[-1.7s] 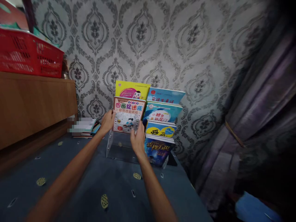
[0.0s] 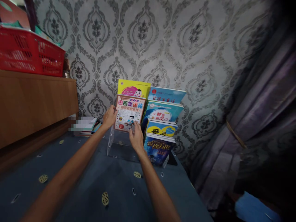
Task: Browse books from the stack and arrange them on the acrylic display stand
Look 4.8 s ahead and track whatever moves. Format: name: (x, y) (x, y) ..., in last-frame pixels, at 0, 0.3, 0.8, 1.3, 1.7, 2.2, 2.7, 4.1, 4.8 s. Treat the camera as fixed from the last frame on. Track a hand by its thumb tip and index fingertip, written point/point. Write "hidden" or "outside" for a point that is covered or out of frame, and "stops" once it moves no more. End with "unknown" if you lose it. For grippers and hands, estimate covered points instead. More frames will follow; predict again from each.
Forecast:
thin white booklet: (86, 123) (86, 123) (86, 123) (86, 123) (86, 123) (86, 123) (86, 123) (85, 125) (83, 130)
left hand: (116, 111)/(116, 110) (116, 112)/(116, 110) (116, 111)/(116, 112) (115, 109)/(116, 110) (115, 109)/(115, 110) (114, 110)/(115, 110) (114, 112)/(116, 111) (83, 133)/(87, 130) (81, 142)/(87, 139)
right hand: (131, 129)/(133, 121) (130, 130)/(131, 122) (130, 130)/(131, 122) (131, 130)/(131, 123) (130, 130)/(130, 123) (131, 131)/(131, 124) (132, 133)/(131, 126) (108, 174)/(104, 167) (108, 174)/(104, 167)

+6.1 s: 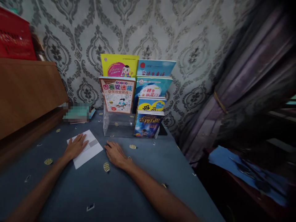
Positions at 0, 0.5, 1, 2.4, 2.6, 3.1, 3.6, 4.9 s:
thin white booklet: (85, 148) (94, 164) (116, 161) (112, 161) stops
left hand: (86, 141)/(86, 135) (97, 153)/(96, 145) (113, 151)/(108, 150) (99, 150)/(103, 148) (99, 151)/(103, 148) (100, 150)/(104, 146) (94, 154)/(100, 151) (125, 182)/(133, 179)
right hand: (107, 151)/(104, 148) (111, 160)/(105, 157) (112, 169)/(109, 163) (115, 164)/(115, 152) (118, 164)/(118, 152) (127, 162)/(125, 151) (126, 162)/(125, 151) (128, 153)/(124, 148)

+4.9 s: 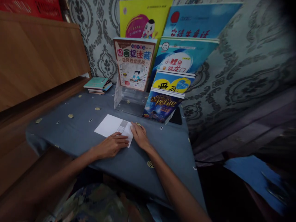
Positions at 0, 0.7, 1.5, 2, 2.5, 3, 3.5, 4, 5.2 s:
thin white booklet: (115, 129) (116, 129) (116, 139) (112, 156) (119, 119) (122, 116) (120, 112) (123, 101) (136, 52)
left hand: (121, 146)/(129, 147) (124, 143)/(132, 143) (116, 150)/(122, 130) (101, 169)/(119, 150) (105, 118)/(106, 126) (113, 118)/(117, 119) (112, 114)/(116, 112) unknown
right hand: (131, 127)/(129, 122) (135, 123)/(132, 119) (131, 129)/(129, 126) (126, 136)/(125, 128) (140, 116)/(121, 120) (122, 120)/(122, 125) (122, 122)/(123, 119) (126, 110)/(126, 111) (145, 66)/(144, 65)

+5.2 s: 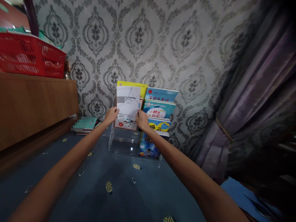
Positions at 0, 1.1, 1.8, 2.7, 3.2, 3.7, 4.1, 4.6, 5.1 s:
thin white booklet: (128, 104) (128, 107) (128, 114) stops
teal paperback book: (86, 123) (86, 123) (86, 123) (86, 123) (86, 123) (85, 123) (85, 123) (85, 128) (82, 132)
left hand: (118, 110)/(119, 114) (117, 113)/(117, 116) (118, 116)/(117, 118) (115, 121)/(114, 124) (90, 132)/(89, 128) (90, 130)/(90, 127) (88, 129)/(90, 128) (87, 138)/(91, 131) (83, 144)/(90, 136)
right hand: (137, 114)/(135, 113) (136, 119)/(136, 117) (133, 122)/(135, 114) (129, 130)/(131, 121) (116, 168)/(114, 162) (116, 167)/(113, 164) stops

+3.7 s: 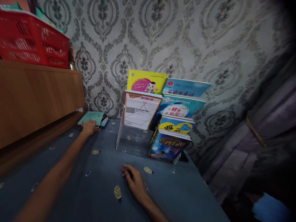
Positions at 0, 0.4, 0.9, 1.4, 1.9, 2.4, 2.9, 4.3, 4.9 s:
teal paperback book: (91, 118) (91, 118) (91, 124) (88, 128) (90, 133) (84, 156) (90, 168) (117, 187) (119, 186)
left hand: (97, 126)/(97, 122) (94, 125)/(97, 124) (93, 134)/(97, 127) (90, 140)/(96, 132) (88, 147)/(96, 140) (82, 169)/(93, 162) (96, 154)/(96, 145) (110, 170)/(112, 165) (111, 167)/(113, 159)
right hand: (125, 171)/(122, 166) (126, 171)/(122, 165) (126, 171)/(121, 166) (125, 171)/(121, 166) (125, 172)/(120, 167) (125, 172)/(120, 167) (125, 172)/(120, 168) (121, 181)/(116, 172) (120, 181)/(116, 171)

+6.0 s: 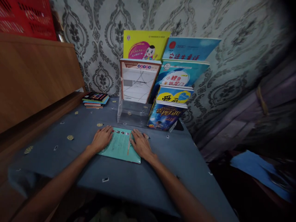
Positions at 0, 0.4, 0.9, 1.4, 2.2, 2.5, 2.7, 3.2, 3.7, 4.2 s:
teal paperback book: (119, 144) (119, 149) (115, 148) (113, 144) (111, 144) (111, 144) (111, 145) (111, 145) (112, 145) (112, 142)
left hand: (112, 133)/(113, 128) (115, 133)/(118, 130) (124, 135)/(128, 134) (124, 135)/(129, 132) (111, 128)/(114, 127) (107, 126)/(110, 126) (107, 126)/(110, 126) (108, 126)/(110, 127) (105, 122)/(107, 125) (104, 120)/(108, 123)
right hand: (131, 139)/(131, 132) (134, 147)/(133, 140) (125, 172)/(124, 160) (124, 156)/(121, 151) (124, 135)/(123, 127) (123, 135)/(123, 127) (123, 135)/(124, 127) (119, 160)/(119, 143) (104, 141)/(104, 132) (88, 167)/(87, 152)

